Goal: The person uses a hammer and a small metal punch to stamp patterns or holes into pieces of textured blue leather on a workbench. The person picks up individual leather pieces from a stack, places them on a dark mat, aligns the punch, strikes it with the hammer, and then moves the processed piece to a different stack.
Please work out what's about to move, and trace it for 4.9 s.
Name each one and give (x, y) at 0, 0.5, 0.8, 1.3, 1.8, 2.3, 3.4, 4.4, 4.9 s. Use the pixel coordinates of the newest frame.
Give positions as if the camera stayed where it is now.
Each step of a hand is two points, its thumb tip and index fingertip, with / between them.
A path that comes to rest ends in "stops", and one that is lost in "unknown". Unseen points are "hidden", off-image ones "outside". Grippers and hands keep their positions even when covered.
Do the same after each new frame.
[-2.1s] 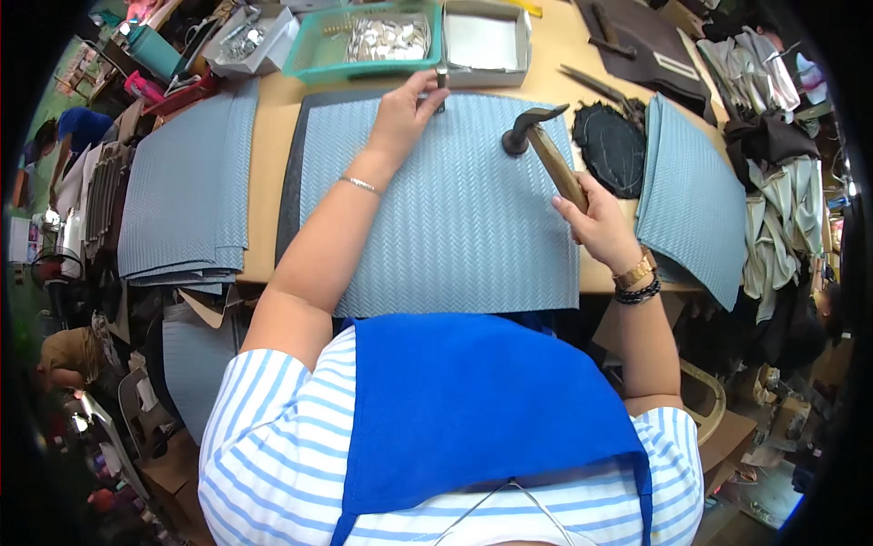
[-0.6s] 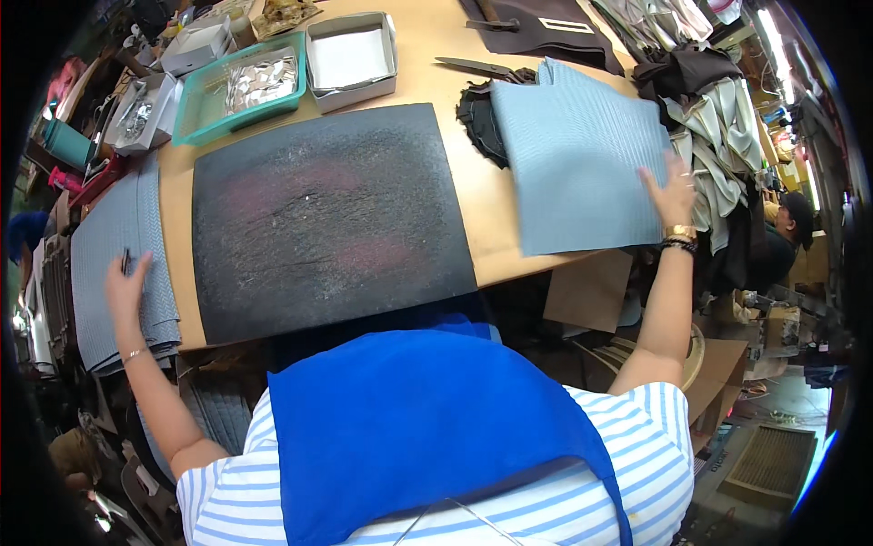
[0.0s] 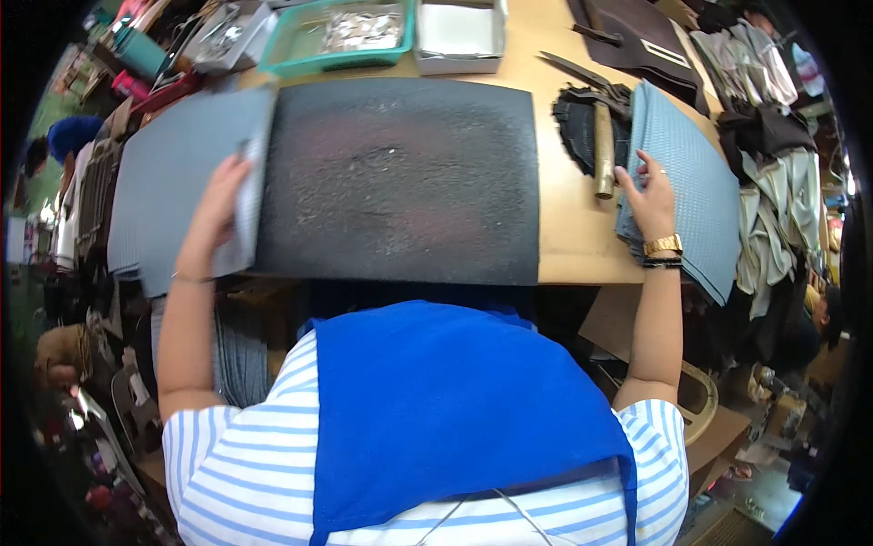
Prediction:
wooden-handled hammer: (602, 134) (617, 122) (508, 143) (505, 145) (503, 145) outside hidden (598, 128) (517, 128)
small metal punch: (243, 149) (521, 177) (349, 62) (371, 82) (376, 83) (383, 80) (177, 171) (495, 141) (367, 72)
textured blue leather sheet: (191, 184) (385, 204) (391, 202) (391, 202) (391, 202) (391, 202) (566, 180) (684, 184) (684, 184)
textured blue leather sheet: hidden (167, 185) (167, 185) (167, 185) (167, 185) (167, 185) (167, 185) (372, 189) (401, 195)
left hand: (248, 162)/(255, 164) (535, 186)/(526, 189) (363, 73)/(363, 66) (375, 82)/(374, 71) (380, 87)/(378, 75) (388, 87)/(384, 74) (198, 166)/(173, 162) (505, 154)/(511, 159) (377, 80)/(366, 75)
right hand: (619, 170)/(639, 154) (597, 141)/(598, 130) (513, 186)/(519, 169) (508, 187)/(516, 171) (508, 186)/(518, 170) (468, 34)/outside (711, 178)/(724, 165) (599, 157)/(615, 141) (519, 173)/(525, 164)

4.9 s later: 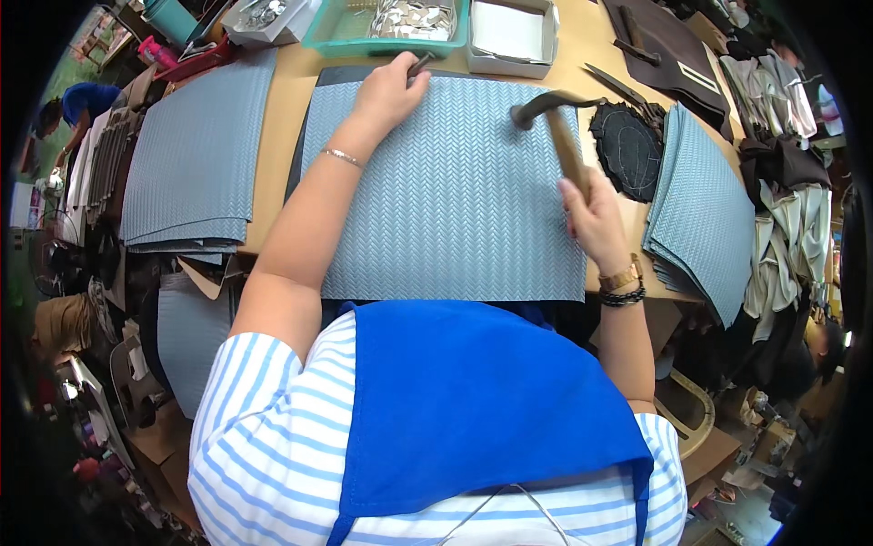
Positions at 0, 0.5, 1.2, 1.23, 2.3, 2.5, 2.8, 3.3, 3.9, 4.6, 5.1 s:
wooden-handled hammer: (563, 139) (546, 147) (543, 147) (543, 148) (550, 141) (599, 28) (491, 56) (641, 147) (641, 147) (641, 147) (655, 146)
small metal punch: (419, 64) (415, 66) (441, 74) (439, 72) (453, 72) (448, 65) (448, 78) (406, 48) (221, 112) (213, 153) (323, 107)
textured blue leather sheet: (447, 191) (446, 190) (446, 190) (446, 190) (446, 190) (446, 190) (446, 190) (446, 190) (692, 212) (712, 213) (712, 213)
textured blue leather sheet: (195, 153) (195, 153) (195, 153) (195, 153) (195, 153) (195, 153) (195, 153) (195, 153) (195, 153) (195, 153) (269, 164)
left hand: (428, 73)/(416, 68) (428, 70)/(423, 60) (442, 71)/(445, 57) (441, 70)/(443, 56) (454, 78)/(453, 66) (451, 78)/(446, 63) (452, 78)/(448, 65) (416, 54)/(421, 48) (245, 115)/(221, 109) (236, 156)/(212, 150) (337, 117)/(343, 117)
right hand: (562, 182)/(566, 174) (548, 188)/(557, 178) (548, 188)/(558, 179) (548, 188)/(558, 178) (556, 180)/(561, 172) (584, 87)/(588, 77) (514, 104)/(524, 97) (585, 184)/(602, 161) (737, 239)/(752, 237) (664, 171)/(676, 156) (631, 158)/(635, 154)

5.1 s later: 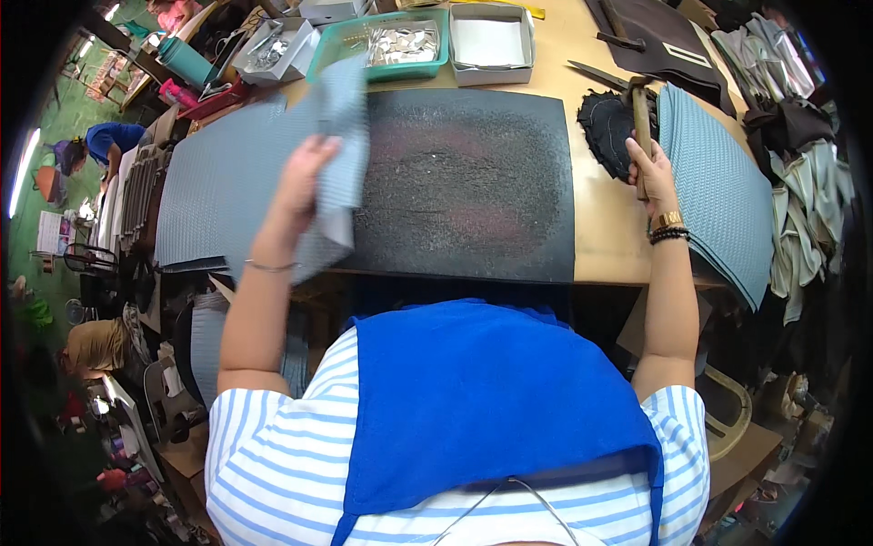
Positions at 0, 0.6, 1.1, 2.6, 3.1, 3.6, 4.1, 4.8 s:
wooden-handled hammer: (641, 126) (541, 141) (525, 143) (515, 134) (411, 54) (605, 120) (630, 123) (630, 123)
small metal punch: (325, 132) (419, 92) (397, 98) (417, 89) (416, 94) (380, 74) (246, 123) (238, 171)
textured blue leather sheet: (280, 184) (441, 195) (438, 188) (435, 194) (435, 194) (435, 194) (458, 187) (693, 192)
left hand: (337, 140)/(344, 140) (433, 104)/(422, 97) (404, 106)/(400, 100) (423, 91)/(419, 80) (425, 94)/(419, 81) (385, 76)/(385, 70) (267, 119)/(255, 121) (251, 168)/(234, 166)
right hand: (625, 144)/(631, 142) (546, 184)/(557, 177) (539, 191)/(550, 181) (544, 181)/(554, 170) (464, 85)/(476, 70) (606, 151)/(617, 135) (546, 193)/(563, 161) (762, 199)/(773, 195)

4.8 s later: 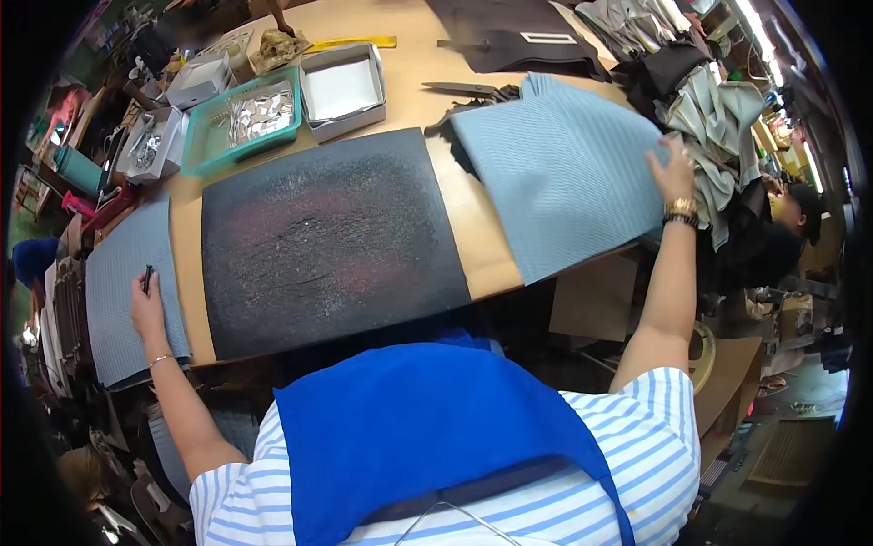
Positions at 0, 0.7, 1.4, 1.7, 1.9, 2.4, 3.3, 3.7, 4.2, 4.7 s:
wooden-handled hammer: (447, 126) (447, 126) (423, 153) (328, 211) (323, 205) (328, 195) (340, 187) (349, 186) (356, 187) (357, 176)
small metal punch: (147, 278) (196, 227) (284, 159) (287, 163) (281, 161) (277, 153) (281, 156) (290, 155) (294, 156) (303, 153)
textured blue leather sheet: (573, 171) (597, 154) stops
textured blue leather sheet: (131, 287) (170, 299) (311, 276) (321, 265) stops
left hand: (157, 273)/(142, 274) (189, 254)/(192, 249) (296, 169)/(286, 161) (290, 173)/(283, 167) (287, 170)/(279, 163) (282, 158)/(280, 148) (280, 152)/(281, 142) (295, 155)/(286, 145) (302, 155)/(294, 147) (310, 158)/(304, 152)
right hand: (649, 150)/(661, 141) (578, 147)/(601, 127) (466, 157)/(469, 152) (404, 216)/(414, 202) (404, 216)/(413, 203) (405, 218)/(413, 201) (403, 218)/(411, 201) (403, 218)/(411, 202) (402, 218)/(412, 201) (402, 206)/(409, 193)

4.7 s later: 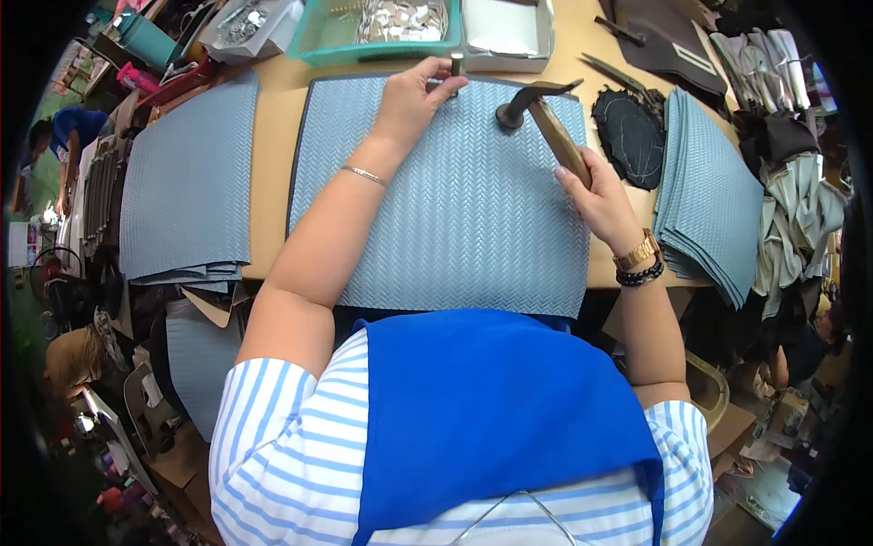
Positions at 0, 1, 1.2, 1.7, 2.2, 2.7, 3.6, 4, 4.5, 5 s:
wooden-handled hammer: (551, 128) (563, 61) (639, 120) (644, 140) (644, 140) (644, 140) (537, 143) stops
small metal punch: (456, 74) (436, 66) (402, 43) (260, 62) (198, 181) (245, 145) (385, 74) (380, 60) (407, 76) (408, 76)
textured blue leather sheet: (445, 197) (445, 197) (445, 197) (494, 193) (710, 195) stops
textured blue leather sheet: (191, 183) (191, 183) (191, 183) (191, 183) (191, 183) (315, 200) (435, 201) stops
left hand: (464, 82)/(455, 73) (442, 65)/(433, 66) (416, 48)/(420, 50) (276, 58)/(273, 58) (217, 179)/(198, 178) (366, 166)/(354, 159) (392, 87)/(387, 78) (386, 69)/(388, 59) (414, 75)/(407, 62) (416, 74)/(406, 63)
right hand: (558, 172)/(562, 159) (574, 104)/(581, 94) (641, 142)/(655, 130) (623, 178)/(629, 152) (708, 201)/(730, 202) (643, 155)/(659, 138) (540, 185)/(547, 173) stops

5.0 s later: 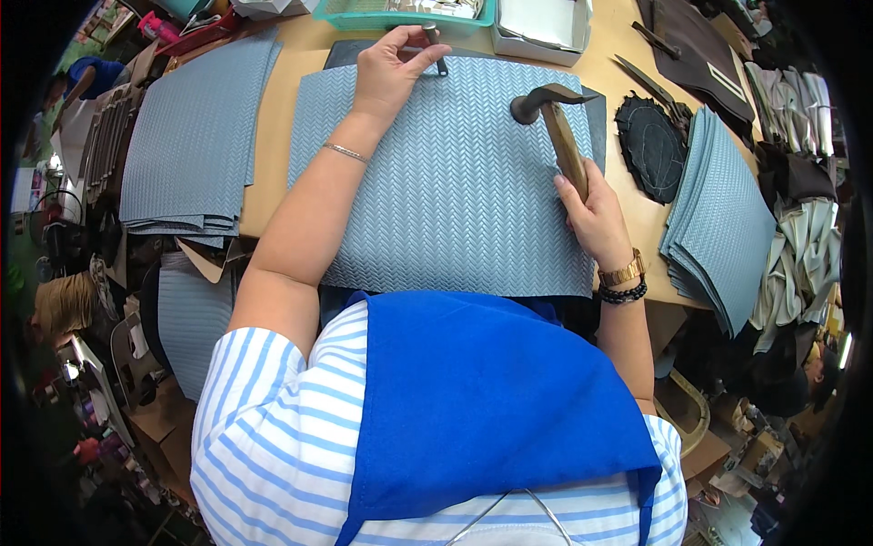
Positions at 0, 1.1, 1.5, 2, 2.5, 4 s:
wooden-handled hammer: (561, 134) (583, 53) (654, 155) (654, 155) (654, 155) (543, 128)
small metal punch: (436, 49) (436, 48) (343, 9) (217, 130) (228, 119) (418, 46)
textured blue leather sheet: (445, 180) (445, 180) (445, 180) (625, 184) (728, 207) (730, 220)
textured blue leather sheet: (196, 134) (196, 134) (196, 134) (196, 134) (194, 135) (437, 177)
left hand: (445, 49)/(436, 36) (454, 56)/(436, 49) (354, 11)/(362, 13) (247, 129)/(217, 118) (236, 125)/(236, 122) (423, 45)/(415, 36)
right hand: (558, 180)/(566, 170) (592, 99)/(599, 85) (596, 183)/(614, 158) (738, 205)/(750, 190) (718, 223)/(739, 218) (549, 168)/(557, 157)

